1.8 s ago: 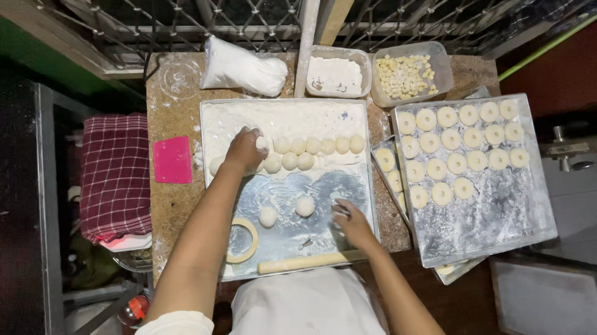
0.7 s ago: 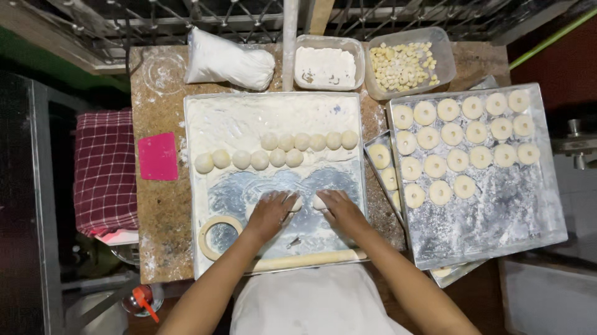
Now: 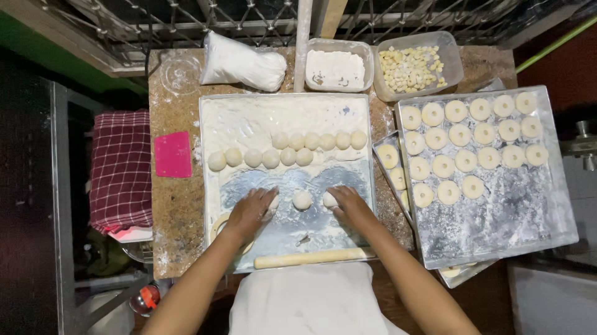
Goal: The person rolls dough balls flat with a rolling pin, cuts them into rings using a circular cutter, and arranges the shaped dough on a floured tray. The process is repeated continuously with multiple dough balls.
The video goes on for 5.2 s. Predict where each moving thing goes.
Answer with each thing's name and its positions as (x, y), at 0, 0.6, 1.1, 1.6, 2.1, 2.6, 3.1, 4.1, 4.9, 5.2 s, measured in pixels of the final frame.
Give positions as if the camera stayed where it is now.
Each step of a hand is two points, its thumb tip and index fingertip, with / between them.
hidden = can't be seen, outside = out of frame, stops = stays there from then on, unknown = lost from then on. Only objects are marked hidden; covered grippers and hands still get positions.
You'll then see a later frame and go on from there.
wooden rolling pin: (312, 257) (312, 257) (312, 257) (312, 257) (312, 257) (306, 259) (311, 206) (309, 196) (311, 189) (308, 220)
left hand: (270, 216)/(277, 196) (309, 216)/(317, 198) (270, 217)/(277, 198) (270, 218)/(283, 202) (278, 225)/(283, 196) (261, 247)/(256, 234) (274, 201)/(264, 206) (296, 198)/(276, 165) (305, 176)/(284, 148) (298, 239)/(285, 204)
right hand: (337, 216)/(329, 196) (338, 219)/(332, 198) (339, 217)/(331, 196) (337, 216)/(331, 197) (340, 223)/(333, 195) (347, 251)/(353, 255) (349, 193)/(354, 205) (325, 190)/(343, 166) (327, 185)/(348, 156) (332, 236)/(346, 208)

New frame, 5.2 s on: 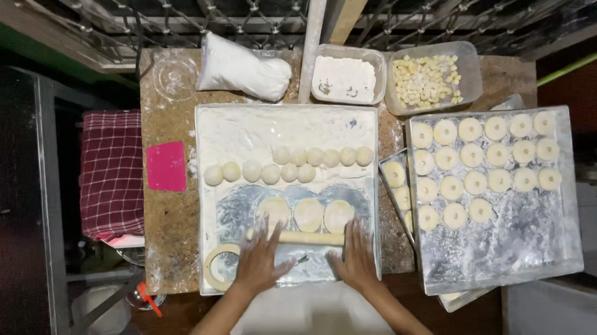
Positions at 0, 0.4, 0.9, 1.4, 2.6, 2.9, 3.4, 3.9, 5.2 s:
wooden rolling pin: (308, 238) (308, 265) (308, 265) (311, 265) (309, 213) (309, 202) (310, 209) (308, 234) (316, 268)
cream ring cutter: (227, 267) (227, 267) (227, 267) (227, 267) (227, 267) (227, 267) (227, 267) (227, 267) (260, 213)
left hand: (297, 265)/(284, 226) (277, 222)/(280, 199) (268, 223)/(264, 202) (277, 268)/(280, 248) (288, 242)/(276, 210) (295, 224)/(273, 186) (301, 237)/(278, 194) (293, 283)/(270, 241) (273, 238)/(252, 202)
right hand: (332, 259)/(348, 228) (310, 222)/(306, 206) (330, 226)/(331, 204) (347, 224)/(351, 207) (337, 231)/(353, 206) (328, 216)/(354, 188) (328, 229)/(352, 199) (333, 275)/(353, 241) (321, 283)/(325, 269)

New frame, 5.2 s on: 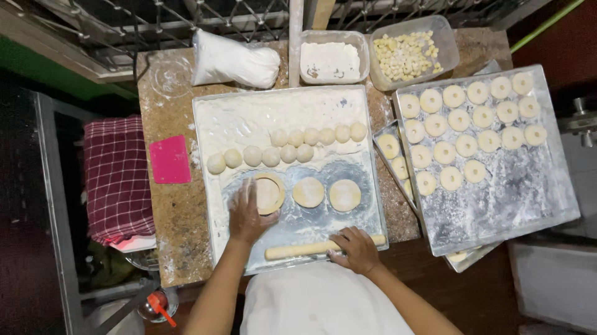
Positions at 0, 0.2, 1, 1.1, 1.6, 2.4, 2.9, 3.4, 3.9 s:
wooden rolling pin: (324, 247) (324, 246) (323, 260) (323, 256) (326, 252) (326, 255) (324, 249) stops
cream ring cutter: (264, 194) (265, 198) (267, 208) (247, 205) (256, 202) (260, 199) (257, 197) (249, 193) (245, 192)
dough piece: (265, 194) (267, 197) (268, 212) (241, 202) (251, 203) (256, 203) (251, 197) (244, 192) (248, 191)
left hand: (279, 218)/(255, 184) (284, 220)/(261, 188) (286, 231)/(260, 202) (270, 219)/(234, 204) (279, 220)/(243, 201) (285, 218)/(249, 198) (278, 214)/(245, 197) (277, 206)/(236, 194) (268, 205)/(228, 195)
right hand: (331, 256)/(333, 243) (330, 255)/(333, 240) (346, 262)/(335, 251) (334, 272)/(334, 250) (338, 270)/(336, 247) (336, 269)/(337, 248) (330, 260)/(334, 240) (332, 262)/(337, 243) (332, 257)/(336, 239)

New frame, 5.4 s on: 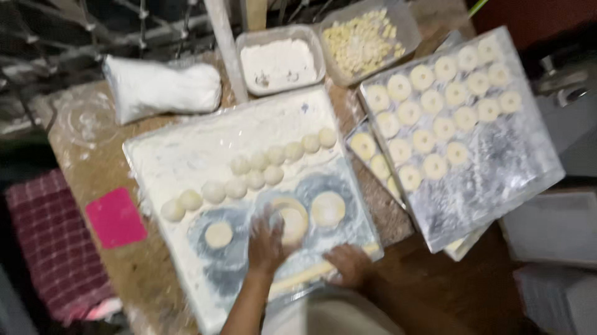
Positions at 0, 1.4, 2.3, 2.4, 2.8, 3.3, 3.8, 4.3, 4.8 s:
wooden rolling pin: (322, 270) (322, 270) (338, 266) (340, 265) (352, 262) (349, 269) (353, 258) stops
cream ring cutter: (285, 221) (275, 224) (314, 230) (334, 222) (341, 201) (341, 210) (332, 213) (332, 206) (341, 212)
dough piece: (289, 223) (269, 221) stops
left hand: (301, 246)/(283, 223) (297, 243)/(266, 220) (331, 253)/(304, 230) (342, 248)/(331, 219) (350, 224)/(346, 197) (350, 235)/(348, 208) (339, 239)/(327, 207) (342, 228)/(323, 199) (354, 238)/(346, 208)
right hand: (324, 282)/(327, 260) (323, 288)/(319, 263) (324, 285)/(327, 264) (323, 281)/(330, 264) (329, 276)/(337, 267) (327, 277)/(335, 276) (362, 245)/(374, 247) (416, 233)/(412, 219) (421, 219)/(419, 210)

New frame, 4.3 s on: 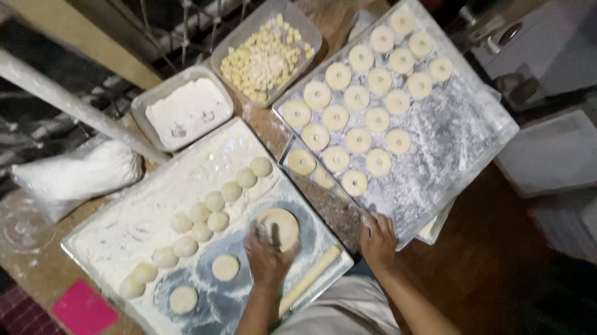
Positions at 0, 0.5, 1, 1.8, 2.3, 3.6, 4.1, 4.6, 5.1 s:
wooden rolling pin: (306, 282) (306, 282) (306, 277) (301, 285) (296, 282) (294, 294) stops
cream ring cutter: (276, 232) (287, 235) (273, 227) (279, 237) (236, 284) (202, 331) stops
dough piece: (279, 231) (285, 236) (270, 223) (284, 242) (270, 230) stops
small metal piping tip: hidden hidden hidden hidden hidden (246, 318) outside (169, 319) (170, 313)
left hand: (299, 244)/(262, 231) (310, 253)/(291, 229) (296, 240)/(270, 224) (302, 260)/(271, 237) (271, 294)/(213, 305) (249, 325)/(256, 305) outside/(205, 320) (180, 310)/(181, 300) (182, 303)/(183, 296)
right hand: (371, 228)/(365, 216) (365, 221)/(361, 211) (313, 265)/(318, 263) (311, 265)/(315, 270) (304, 289)/(298, 280) (265, 309)/(255, 308) (268, 291)/(264, 283) (287, 292)/(286, 282) (288, 291)/(286, 282)

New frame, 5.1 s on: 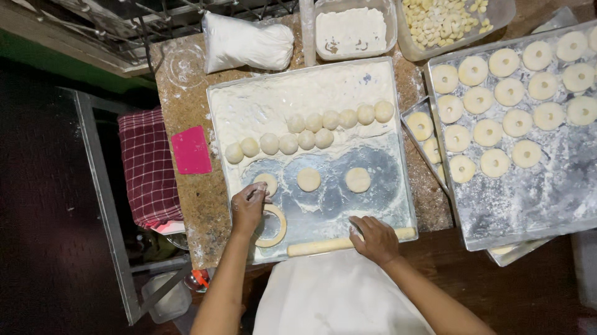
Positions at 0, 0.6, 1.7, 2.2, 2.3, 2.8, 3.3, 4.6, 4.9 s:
dough piece: (309, 180) (309, 180) (309, 180) (309, 180) (309, 180) (309, 180) (309, 180) (330, 194) (336, 200)
dough piece: (357, 180) (357, 180) (357, 180) (357, 180) (357, 180) (357, 180) (355, 182) (557, 148) (552, 148)
small metal piping tip: (253, 195) (267, 198) (295, 187) (356, 184) (357, 184) (361, 183) hidden hidden hidden
left hand: (265, 192)/(267, 188) (280, 198)/(283, 193) (303, 185)/(309, 183) (355, 188)/(357, 187) (357, 188)/(360, 187) (368, 187)/(373, 186) (327, 207)/(327, 203) (332, 203)/(309, 187) (336, 205)/(317, 194)
right hand: (351, 234)/(352, 226) (353, 234)/(354, 225) (355, 233)/(354, 225) (360, 232)/(359, 228) (360, 232)/(361, 227) (358, 233)/(359, 227) (359, 191)/(362, 181) (574, 152)/(569, 140) (559, 168)/(555, 142)

